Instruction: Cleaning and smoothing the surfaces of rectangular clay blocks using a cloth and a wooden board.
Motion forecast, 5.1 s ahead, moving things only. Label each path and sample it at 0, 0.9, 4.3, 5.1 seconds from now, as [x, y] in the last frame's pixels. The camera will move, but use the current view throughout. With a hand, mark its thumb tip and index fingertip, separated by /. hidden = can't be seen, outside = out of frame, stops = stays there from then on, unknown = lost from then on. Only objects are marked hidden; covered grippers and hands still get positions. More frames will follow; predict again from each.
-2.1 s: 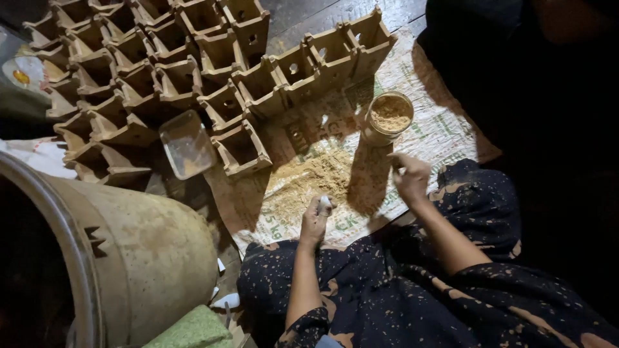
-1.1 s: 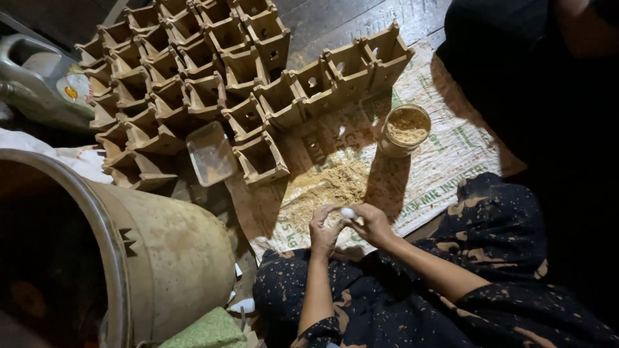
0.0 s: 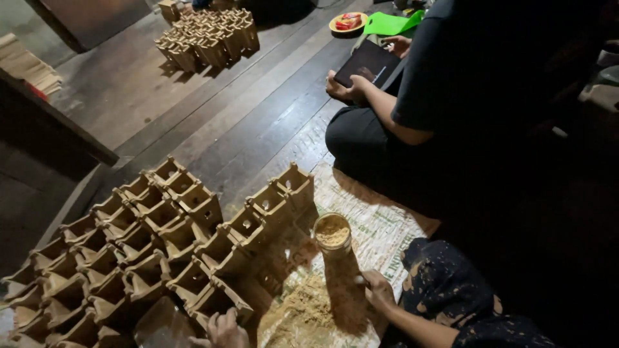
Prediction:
left hand: [234, 321]/[236, 310] outside unknown
right hand: [367, 285]/[360, 276] [361, 286]/[350, 281] [363, 276]/[371, 271] outside/[304, 340]

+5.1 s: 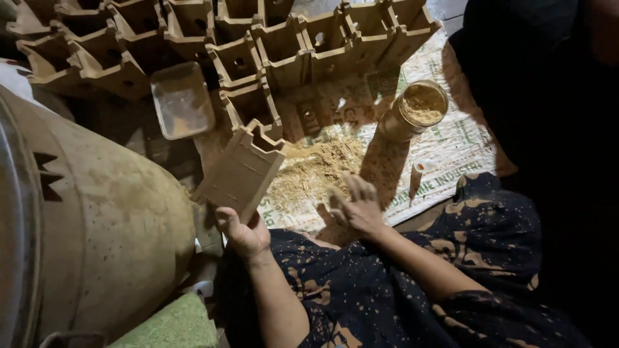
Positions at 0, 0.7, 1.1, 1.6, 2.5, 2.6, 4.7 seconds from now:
hollow rectangular brown block: [242, 174] [295, 175] [311, 175] [321, 181] [322, 190] [320, 191] [299, 192]
left hand: [220, 207]/[214, 191] [277, 200]/[266, 188] [293, 186]/[284, 176] [300, 195]/[292, 181] [296, 201]/[291, 188] [296, 201]/[290, 187] [285, 217]/[281, 210]
right hand: [332, 205]/[331, 187] [335, 176]/[336, 167] [369, 155]/[371, 153] [358, 169]/[362, 157] [360, 171]/[360, 164] [358, 172]/[358, 163] [361, 167]/[362, 163]

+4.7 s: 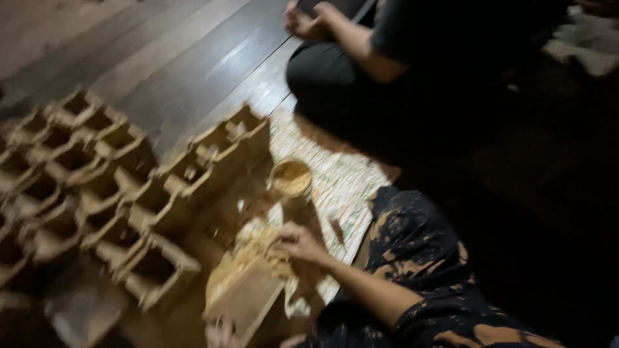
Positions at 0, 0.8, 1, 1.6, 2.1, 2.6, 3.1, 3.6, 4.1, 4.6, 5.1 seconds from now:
left hand: [246, 331]/[238, 328] [242, 309]/[235, 302] [234, 307]/[229, 296] [235, 303]/[229, 290] [235, 301]/[232, 289] [235, 302]/[230, 290] [236, 302]/[232, 288] [234, 304]/[228, 292] [226, 305]/[228, 306] [231, 309]/[222, 301] [228, 301]/[218, 291]
right hand: [274, 246]/[273, 242] [265, 264]/[261, 253] [267, 266]/[264, 253] [272, 260]/[267, 254] [270, 260]/[269, 253] [271, 261]/[267, 252] [274, 257]/[267, 249] [290, 244]/[276, 242] [290, 245]/[285, 249] [270, 252]/[269, 248] [260, 269]/[254, 258]

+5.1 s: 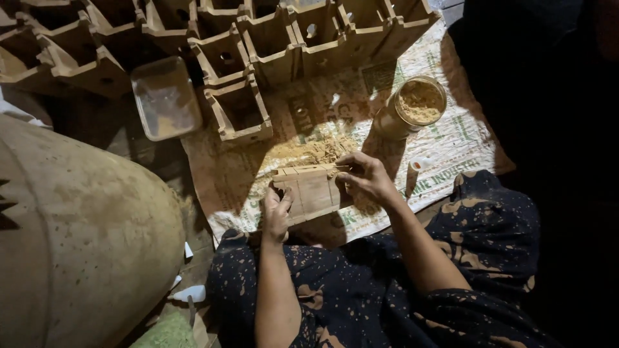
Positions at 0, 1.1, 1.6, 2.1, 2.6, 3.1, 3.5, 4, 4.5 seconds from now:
left hand: [290, 189]/[284, 175] [294, 188]/[292, 174] [293, 190]/[291, 176] [285, 191]/[279, 177] [277, 180]/[286, 184] [276, 188]/[277, 205] [278, 191]/[282, 201] [278, 192]/[283, 203] [271, 192]/[276, 199]
right hand: [336, 180]/[336, 166] [332, 180]/[334, 165] [329, 166]/[331, 155] [348, 172]/[348, 166] [367, 162]/[367, 161] [349, 169]/[351, 165] [346, 173]/[349, 165] [349, 167]/[350, 160] [358, 180]/[350, 167]

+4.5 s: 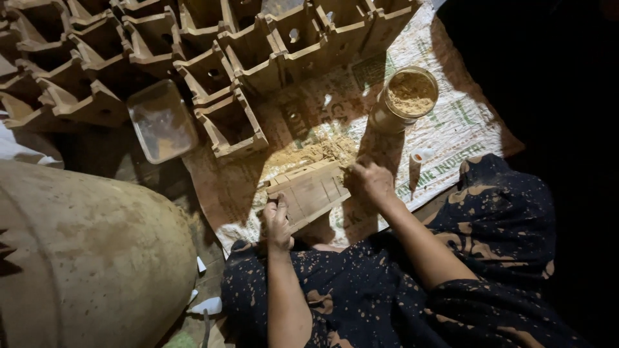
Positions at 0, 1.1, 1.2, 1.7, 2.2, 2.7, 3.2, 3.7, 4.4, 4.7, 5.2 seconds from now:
hollow rectangular brown block: [309, 194] [299, 191] [299, 191] [298, 191] [300, 189] [300, 189] [291, 183] [301, 185] [305, 182] stops
left hand: [276, 201]/[282, 207] [285, 191]/[274, 192] [289, 206]/[277, 192] [275, 195]/[283, 198] [279, 186]/[282, 181] [273, 191]/[278, 194] [257, 187]/[263, 182] [301, 198]/[288, 194] [302, 200]/[293, 200] [307, 194]/[295, 191] [305, 203]/[295, 201]
right hand: [359, 178]/[350, 166] [303, 194]/[304, 174] [301, 196]/[301, 175] [306, 192]/[308, 173] [295, 199]/[297, 178] [316, 185]/[315, 179] [351, 180]/[339, 169] [336, 161]/[342, 161] [289, 200]/[284, 176] [282, 207]/[275, 182] [293, 201]/[288, 183]

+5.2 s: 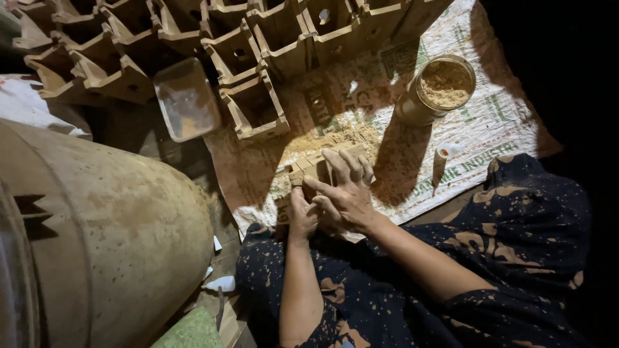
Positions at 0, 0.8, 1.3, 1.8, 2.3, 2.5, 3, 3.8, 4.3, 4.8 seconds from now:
hollow rectangular brown block: [328, 176] [330, 176] [323, 174] [324, 173] [324, 172] [325, 174] [327, 178] [313, 174] [320, 181] [322, 180]
left hand: [324, 196]/[315, 194] [322, 197]/[314, 187] [324, 198]/[316, 196] [317, 199]/[310, 196] [318, 200]/[311, 201] [322, 202]/[314, 201] [319, 203]/[315, 197] [308, 188]/[292, 183] [310, 193]/[298, 188] [319, 204]/[316, 199]
right hand: [313, 195]/[309, 176] [307, 196]/[304, 173] [330, 187]/[327, 169] [330, 184]/[329, 162] [322, 193]/[319, 173] [319, 195]/[316, 171] [309, 200]/[304, 175] [369, 158]/[369, 151] [378, 185]/[366, 166] [329, 181]/[328, 176]

